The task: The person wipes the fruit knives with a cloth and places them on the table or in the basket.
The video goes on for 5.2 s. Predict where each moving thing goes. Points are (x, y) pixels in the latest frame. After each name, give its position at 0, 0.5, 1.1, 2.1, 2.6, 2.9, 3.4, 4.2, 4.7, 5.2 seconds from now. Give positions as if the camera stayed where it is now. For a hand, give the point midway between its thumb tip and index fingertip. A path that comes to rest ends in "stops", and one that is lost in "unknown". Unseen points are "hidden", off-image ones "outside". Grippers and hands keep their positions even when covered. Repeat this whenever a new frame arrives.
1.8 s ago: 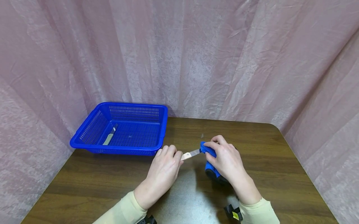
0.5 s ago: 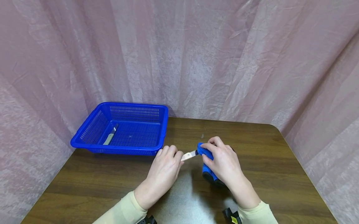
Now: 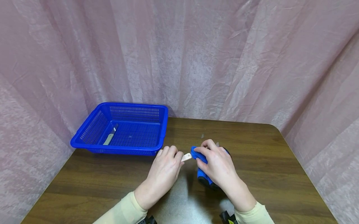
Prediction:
blue cloth: (203, 167) (204, 165) (208, 163) (215, 161) (208, 162) (205, 165) (204, 166) (209, 163) (213, 161) (216, 160)
right hand: (194, 154) (197, 153) (201, 150) (208, 147) (201, 150) (197, 153) (196, 154) (201, 151) (206, 148) (210, 146)

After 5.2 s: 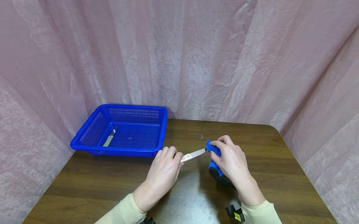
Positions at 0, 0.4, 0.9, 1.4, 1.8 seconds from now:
blue cloth: (215, 161) (215, 161) (214, 162) (211, 162) (205, 159)
pink-handled fruit knife: (190, 156) (190, 154) (187, 152) (179, 145) (168, 137)
left hand: (180, 159) (179, 158) (175, 156) (166, 149) (157, 143)
right hand: (209, 147) (209, 147) (208, 148) (204, 146) (198, 145)

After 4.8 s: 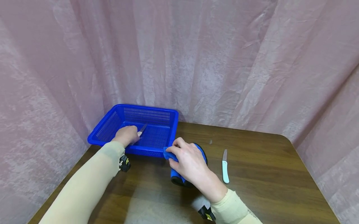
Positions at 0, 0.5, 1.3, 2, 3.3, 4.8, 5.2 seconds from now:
blue cloth: hidden (180, 167) (180, 167) (183, 166) (206, 164) (236, 169) (243, 171)

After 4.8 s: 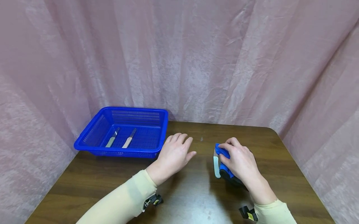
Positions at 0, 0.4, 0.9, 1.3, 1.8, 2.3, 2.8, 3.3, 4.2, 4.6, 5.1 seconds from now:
blue cloth: (225, 164) (232, 165) (235, 166) (237, 166) (239, 166) (239, 166) (239, 167) (238, 168) (236, 167) (234, 168) (227, 168)
mint-handled fruit knife: (216, 162) (216, 162) (216, 162) (216, 162) (216, 161) (216, 160) (216, 159) (215, 162) (206, 162) (203, 162) (196, 161)
left hand: (191, 145) (200, 151) (209, 162) (213, 168) (217, 172) (217, 175) (212, 171) (205, 167) (194, 165) (191, 164) (184, 165)
right hand: (218, 151) (225, 152) (228, 153) (230, 153) (232, 154) (233, 154) (233, 154) (232, 155) (229, 155) (227, 155) (221, 155)

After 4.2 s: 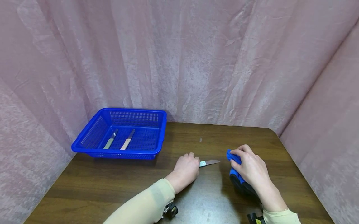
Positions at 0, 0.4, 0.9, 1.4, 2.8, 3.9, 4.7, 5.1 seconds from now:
blue cloth: (236, 169) (234, 169) (227, 169) (221, 168) (206, 166) (199, 170) (201, 169) (205, 167)
mint-handled fruit knife: (205, 163) (202, 163) (195, 163) (190, 161) (185, 160) stops
left hand: (193, 166) (190, 166) (183, 166) (179, 166) (175, 165) stops
right hand: (228, 156) (226, 156) (220, 156) (214, 155) (199, 154) (191, 159) (194, 157) (198, 155)

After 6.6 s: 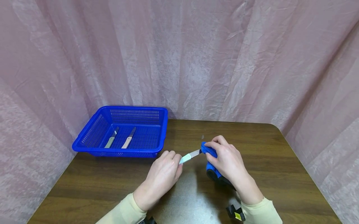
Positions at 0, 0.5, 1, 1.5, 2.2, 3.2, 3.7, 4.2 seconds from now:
blue cloth: (211, 162) (203, 166) (204, 166) (209, 163) (215, 161) (205, 165) (203, 167) (207, 165)
right hand: (204, 149) (195, 155) (196, 154) (201, 151) (208, 147) (197, 153) (195, 155) (198, 153)

